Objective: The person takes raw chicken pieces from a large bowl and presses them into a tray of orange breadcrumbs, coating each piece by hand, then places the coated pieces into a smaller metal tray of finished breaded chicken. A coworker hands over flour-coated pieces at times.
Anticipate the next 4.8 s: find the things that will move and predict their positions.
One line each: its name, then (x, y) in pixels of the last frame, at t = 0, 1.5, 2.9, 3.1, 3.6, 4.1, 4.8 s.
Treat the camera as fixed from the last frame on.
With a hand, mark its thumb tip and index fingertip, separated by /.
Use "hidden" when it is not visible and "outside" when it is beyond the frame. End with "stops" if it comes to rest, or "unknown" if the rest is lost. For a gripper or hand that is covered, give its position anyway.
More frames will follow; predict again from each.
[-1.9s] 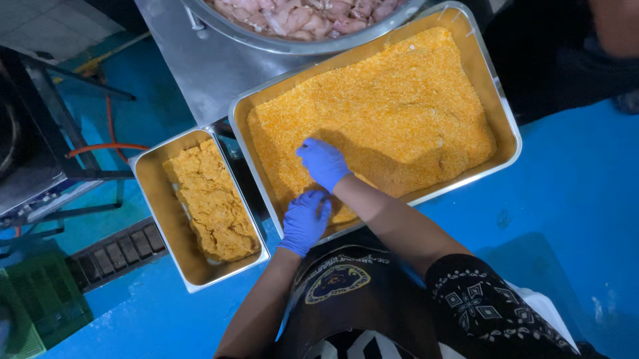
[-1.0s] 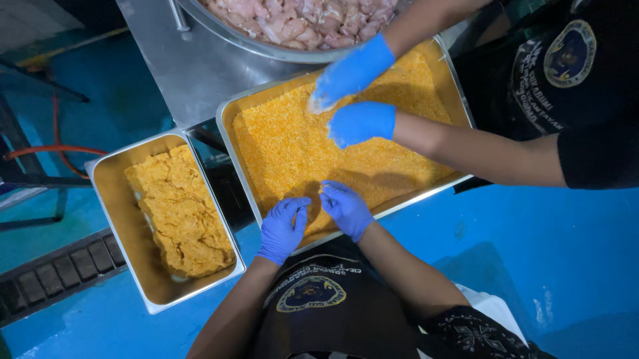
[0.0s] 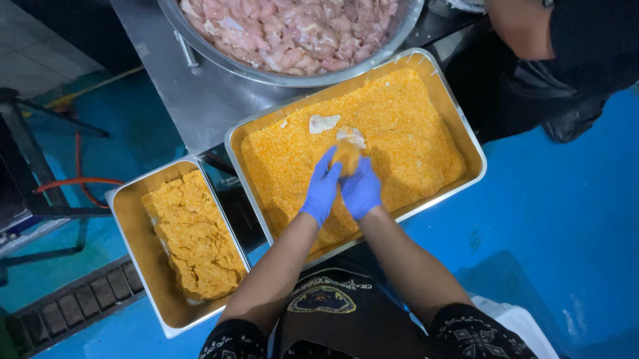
left hand: (341, 164)/(334, 148) (287, 160)/(280, 149) (309, 236)/(305, 222) (310, 235)/(308, 230) (322, 220)/(319, 216) stops
right hand: (360, 158)/(345, 149) (313, 155)/(311, 156) (314, 234)/(311, 225) (324, 233)/(324, 225) (354, 220)/(353, 214) (361, 228)/(358, 215) (395, 145)/(392, 139)

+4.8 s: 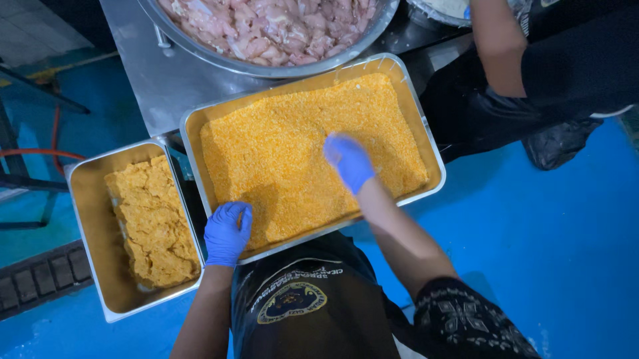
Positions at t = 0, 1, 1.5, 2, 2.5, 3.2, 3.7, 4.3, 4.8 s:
left hand: (249, 209)/(246, 208) (246, 211)/(244, 206) (246, 210)/(245, 207) (248, 209)/(246, 206) (247, 198)/(248, 190) (248, 200)/(245, 196) (247, 209)/(244, 202) (266, 208)/(264, 198) (333, 178)/(337, 169)
right hand: (334, 144)/(332, 138) (350, 187)/(349, 180) (384, 154)/(382, 144) (370, 143)/(372, 132) (296, 201)/(293, 192) (280, 234)/(276, 228) (273, 238)/(268, 221) (265, 213)/(261, 207) (354, 169)/(346, 166)

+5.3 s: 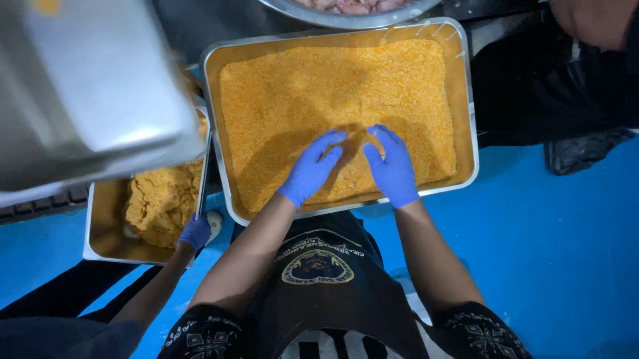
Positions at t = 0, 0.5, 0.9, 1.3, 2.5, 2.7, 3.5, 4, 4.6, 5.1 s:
nearly empty steel pan with a few crumbs: (90, 85) (90, 85) (202, 62) (209, 68) (155, 76) (118, 101) (158, 182) (159, 160) (142, 167) (132, 159)
left hand: (338, 151)/(343, 139) (282, 168)/(267, 144) (204, 150)/(232, 126) (236, 143)/(238, 138) (216, 184)/(219, 169) (189, 201)/(191, 189) (181, 258)/(186, 254) (199, 218)/(204, 217) (197, 237)/(189, 242) (177, 233)/(177, 239)
right hand: (364, 146)/(367, 130) (290, 187)/(290, 160) (288, 169)/(303, 127) (294, 184)/(297, 159) (281, 202)/(279, 185) (288, 202)/(284, 185) (307, 203)/(314, 174) (314, 208)/(331, 174) (292, 216)/(304, 176) (277, 216)/(290, 179)

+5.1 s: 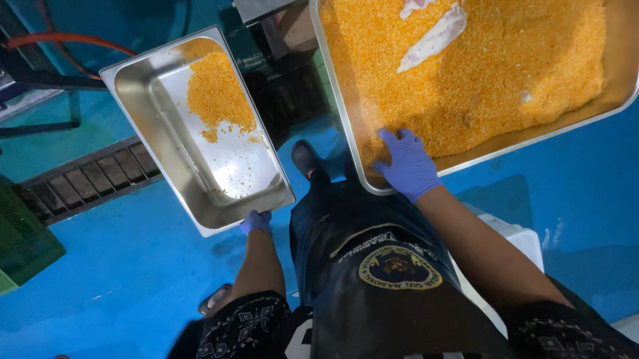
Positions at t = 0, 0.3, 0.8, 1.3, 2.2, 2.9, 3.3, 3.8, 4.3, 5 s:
nearly empty steel pan with a few crumbs: (198, 132) (199, 131) (230, 130) stops
left hand: (261, 196)/(260, 202) (243, 186)/(216, 217) (345, 144)/(347, 127) (361, 131)/(359, 99) (379, 67)/(364, 40) (391, 46)/(375, 16) (385, 125)/(361, 104) (436, 72)/(437, 44) (382, 135)/(379, 117) (377, 80)/(371, 48)
right hand: (373, 170)/(382, 130) (366, 164)/(376, 123) (414, 112)/(416, 95) (472, 99)/(481, 83) (403, 82)/(391, 86) (418, 48)/(400, 45) (386, 105)/(374, 108) (462, 63)/(441, 63) (397, 128)/(406, 92) (424, 131)/(422, 117)

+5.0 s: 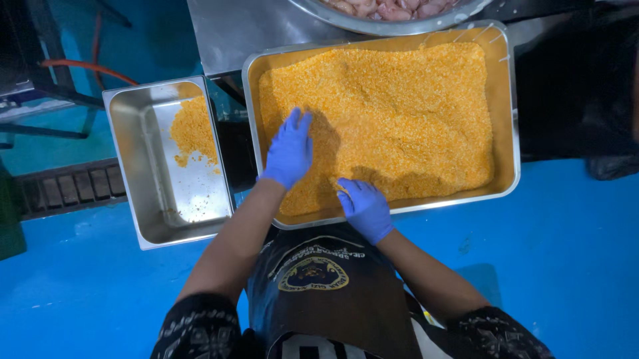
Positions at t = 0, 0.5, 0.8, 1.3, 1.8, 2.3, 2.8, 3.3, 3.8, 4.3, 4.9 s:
left hand: (307, 145)/(304, 118) (321, 204)/(318, 178) (318, 209)/(315, 207) (332, 175)/(314, 156) (322, 162)/(295, 147) (298, 137)/(279, 119) (329, 160)/(306, 151) (312, 150)/(296, 127) (306, 177)/(304, 160) (308, 185)/(309, 173) (308, 183)/(308, 173)
right hand: (338, 196)/(339, 183) (340, 203)/(342, 197) (333, 206)/(336, 198) (330, 159)/(324, 161) (326, 147)/(319, 149) (328, 108)/(314, 103) (331, 150)/(315, 157) (327, 134)/(325, 131) (328, 157)/(330, 143) (327, 191)/(333, 159) (314, 207)/(312, 202)

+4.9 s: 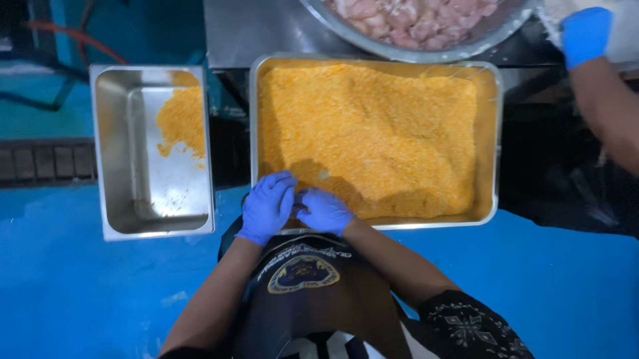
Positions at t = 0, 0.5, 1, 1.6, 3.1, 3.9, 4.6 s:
left hand: (292, 191)/(293, 181) (291, 196)/(290, 190) (288, 199)/(287, 193) (295, 196)/(292, 191) stops
right hand: (294, 214)/(292, 209) (299, 214)/(303, 201) (312, 196)/(313, 183) (379, 135)/(383, 105) (362, 137)/(369, 109) (367, 111)/(396, 81) (367, 133)/(386, 91)

